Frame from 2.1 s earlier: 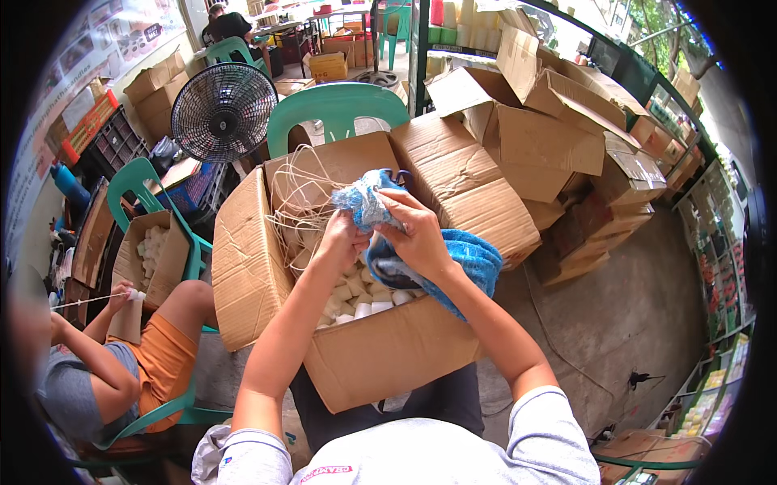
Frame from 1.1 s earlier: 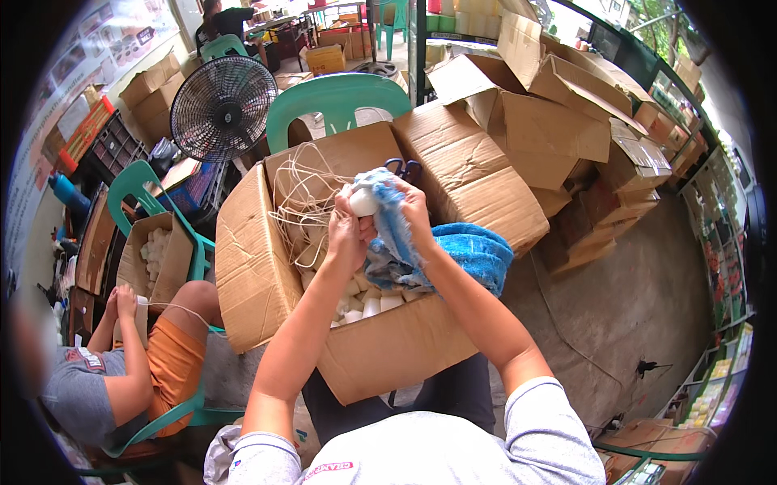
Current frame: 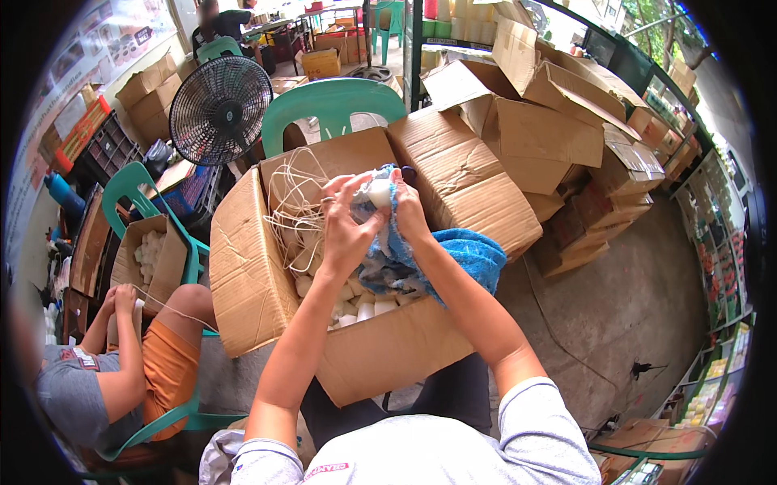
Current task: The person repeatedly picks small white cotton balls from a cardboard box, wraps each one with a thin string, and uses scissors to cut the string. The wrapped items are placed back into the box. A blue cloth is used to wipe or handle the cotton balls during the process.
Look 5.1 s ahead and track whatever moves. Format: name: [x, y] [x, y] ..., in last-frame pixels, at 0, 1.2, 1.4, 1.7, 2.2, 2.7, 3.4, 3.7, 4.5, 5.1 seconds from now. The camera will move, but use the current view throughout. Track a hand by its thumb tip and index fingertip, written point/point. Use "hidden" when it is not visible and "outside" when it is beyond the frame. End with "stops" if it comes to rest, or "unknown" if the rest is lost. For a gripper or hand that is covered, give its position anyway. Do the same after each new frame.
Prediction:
small white cylinder: [379, 192] [330, 184] [329, 187] [333, 188] [338, 190] [332, 202] [331, 202] [334, 199] [331, 196] [340, 191]
short piece of white string: hidden hidden [356, 186] [354, 195] [363, 197] [360, 194] [357, 202] [353, 208] [352, 204] hidden
left hand: [384, 213]/[372, 177] [312, 181]/[341, 177] [306, 181]/[335, 174] [310, 181]/[328, 181] [317, 182]/[332, 181] [355, 194]/[351, 187] [319, 188]/[333, 180] [317, 189]/[338, 177] [322, 183]/[322, 178] [343, 187]/[330, 175]
right hand: [397, 168]/[373, 180] [368, 185]/[362, 194] [377, 185]/[369, 181] [368, 198]/[364, 193] [365, 200]/[366, 195] [369, 199]/[370, 195] [361, 207]/[366, 205] [359, 210]/[364, 207] [355, 208]/[361, 204] [356, 207]/[363, 196]

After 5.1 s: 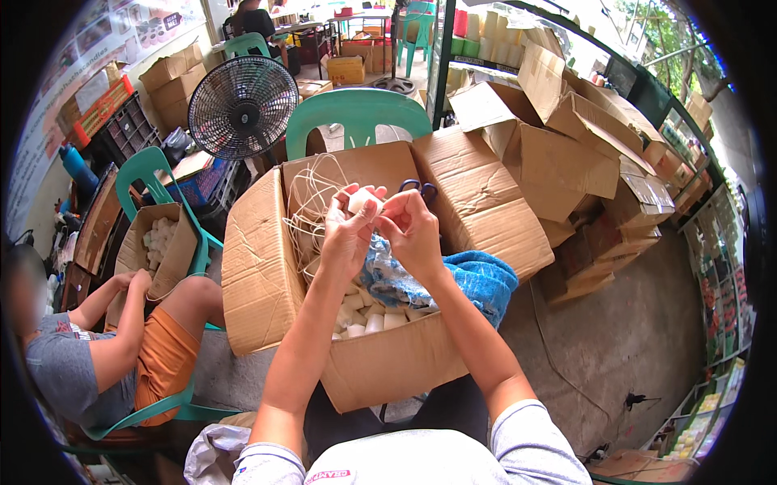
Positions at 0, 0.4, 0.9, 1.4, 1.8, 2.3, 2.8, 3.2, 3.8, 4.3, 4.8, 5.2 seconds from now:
small white cylinder: [363, 202] [379, 220] [352, 193] [358, 189] [396, 221] [384, 282] [374, 300] [310, 270] [299, 274] hidden hidden hidden
blue-handled scissors: [418, 192] [418, 192] [418, 192] [426, 210] [471, 215] [464, 283] [455, 305] [433, 317] [376, 357] [433, 291] [621, 79] [420, 265]
short piece of white string: hidden hidden hidden hidden hidden hidden hidden [349, 274] [329, 282] [344, 289] [357, 296] [337, 268]
left hand: [368, 199]/[354, 185] [335, 194]/[339, 192] [365, 196]/[350, 178] [364, 195]/[360, 180] [394, 227]/[398, 216] [386, 285]/[389, 270] [373, 305]/[381, 285] [301, 275]/[332, 261] [288, 288]/[321, 255] [387, 318]/[391, 278] [359, 291]/[358, 280] [349, 286]/[329, 258]
right hand: [378, 220]/[386, 209] [380, 233]/[388, 211] [396, 183]/[393, 177] [438, 202]/[437, 196] [426, 231]/[438, 206] [419, 291]/[430, 265] [400, 310]/[411, 288] [402, 329]/[402, 307] [376, 337]/[355, 360] [392, 310]/[399, 305] [606, 71]/[601, 85] [400, 266]/[413, 251]

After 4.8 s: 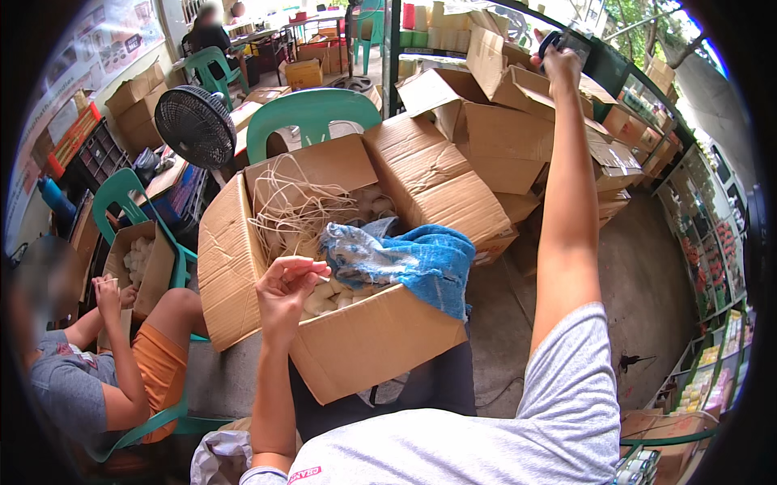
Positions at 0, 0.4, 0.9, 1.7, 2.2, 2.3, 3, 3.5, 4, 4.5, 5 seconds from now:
blue towel: [404, 258] [404, 258] [404, 258] [404, 258] [404, 258] [404, 258] [404, 258] [404, 258] [404, 258] [404, 258] [429, 269]
blue-handled scissors: [559, 46] [377, 243] [381, 259] stops
short piece of white string: [318, 276] [297, 253] [322, 259] [333, 309] [334, 302] [333, 302] [326, 318] [354, 347] hidden hidden hidden
left hand: [320, 272]/[317, 261] [311, 269]/[289, 245] [320, 272]/[302, 265] [329, 306]/[304, 318] [334, 300]/[315, 298] [333, 302]/[320, 299] [331, 297]/[327, 300] [343, 347]/[341, 345] [315, 278]/[313, 289] [285, 239]/[284, 233] [301, 263]/[300, 234]
right hand: [541, 40]/[537, 54] [360, 248]/[371, 233] [338, 289]/[337, 284] [339, 311]/[340, 313] [342, 301]/[343, 295] [342, 299]/[342, 295] [342, 304]/[344, 303] [361, 337]/[364, 331] [438, 238]/[435, 246] [465, 273]/[467, 266] [491, 288]/[495, 286]

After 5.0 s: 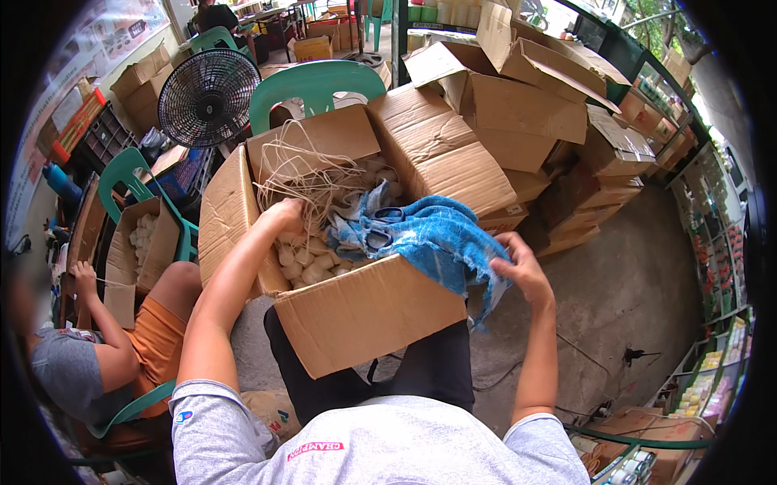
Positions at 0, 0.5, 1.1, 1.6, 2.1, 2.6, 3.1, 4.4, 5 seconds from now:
blue towel: [425, 239] [434, 249] [405, 269] [413, 262] [412, 270] [409, 274] [408, 280] [398, 278] [398, 278]
small white cylinder: hidden [295, 204] [344, 242] [347, 230] [361, 247] [372, 226] [358, 245] [331, 265] [312, 251]
left hand: [301, 235]/[301, 207] [286, 183]/[307, 190] [317, 214]/[340, 230] [354, 242]/[354, 236] [382, 265]/[350, 227] [365, 262]/[345, 216] [371, 260]/[353, 235] [365, 256]/[364, 248] [289, 228]/[313, 230]
right hand: [494, 263]/[498, 262] [461, 217]/[455, 195] [360, 206]/[363, 219] [361, 211]/[360, 220] [389, 209]/[379, 213] [383, 217]/[372, 212] [394, 214]/[366, 230] [366, 234]/[344, 206] [370, 273]/[375, 271]

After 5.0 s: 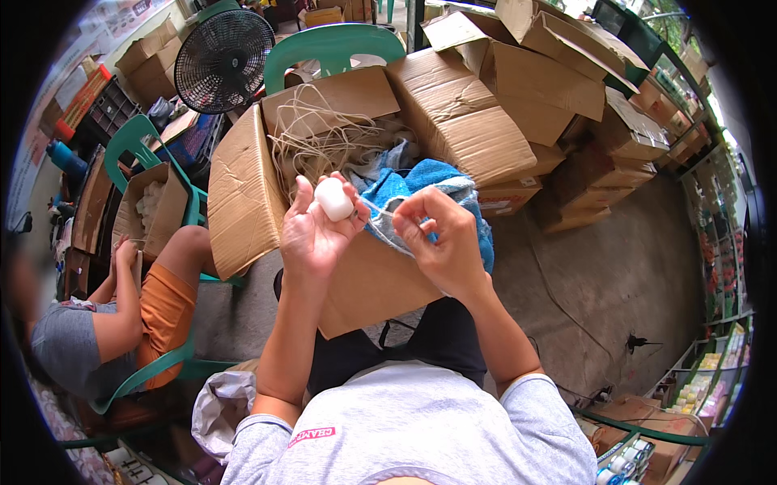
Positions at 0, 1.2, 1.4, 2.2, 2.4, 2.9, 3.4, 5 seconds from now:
blue towel: [431, 209] [431, 209] [431, 209] [431, 209] [416, 223] [413, 221] [431, 201] [431, 201]
small white cylinder: [334, 199] [343, 201] [332, 199] [290, 201] [296, 201] [317, 198] [310, 197] [340, 201]
blue-handled scissors: hidden hidden hidden hidden hidden hidden [414, 73] [459, 192]
short piece of white string: [381, 212] [370, 215] [359, 213] [312, 213] [316, 214] [335, 209] [330, 208] hidden
left hand: [311, 176]/[336, 178] [315, 189]/[332, 177] [313, 189]/[323, 173] [251, 193]/[268, 180] [259, 190]/[274, 178] [285, 185]/[299, 176] [288, 187]/[293, 178] [322, 189]/[323, 180]
right hand: [396, 220]/[401, 218] [367, 216]/[374, 208] [365, 221]/[369, 212] [383, 147]/[388, 124] [383, 209]/[375, 176] [388, 177]/[389, 172] [427, 61]/[422, 66] [396, 196]/[406, 188]

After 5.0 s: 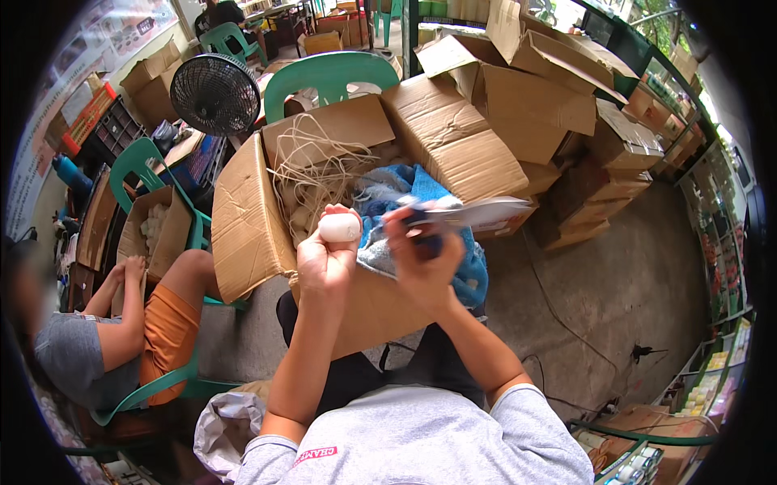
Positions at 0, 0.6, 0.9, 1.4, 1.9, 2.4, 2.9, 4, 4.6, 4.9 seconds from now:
blue towel: [427, 230] [427, 230] [427, 230] [427, 230] [427, 230] [417, 242] stops
small white cylinder: [339, 228] [340, 226] [332, 225] [370, 219] [599, 14] hidden hidden hidden hidden hidden
blue-handled scissors: [449, 219] [418, 231] [398, 234] [436, 195] [625, 35] hidden hidden hidden hidden hidden
tangled bundle of white string: [318, 164] [318, 164] [318, 164] [318, 164] [318, 164] [318, 164] [318, 164] [318, 160] [355, 189] [359, 186]
left hand: [322, 217]/[323, 208] [323, 217]/[324, 208] [317, 216]/[319, 209] [327, 201]/[347, 201] [319, 190]/[326, 186] [397, 241]/[399, 234] [374, 185]/[376, 183] [296, 70]/[298, 79] [242, 81]/[239, 85] [244, 79]/[242, 82]
right hand: [390, 224]/[399, 217] [384, 233]/[397, 226] [364, 233]/[372, 228] [393, 227]/[411, 211] [605, 15]/[599, 24] [401, 212]/[406, 191] [415, 222]/[413, 207] [490, 34]/[492, 36] [660, 98]/[664, 108] [647, 85]/[653, 101]

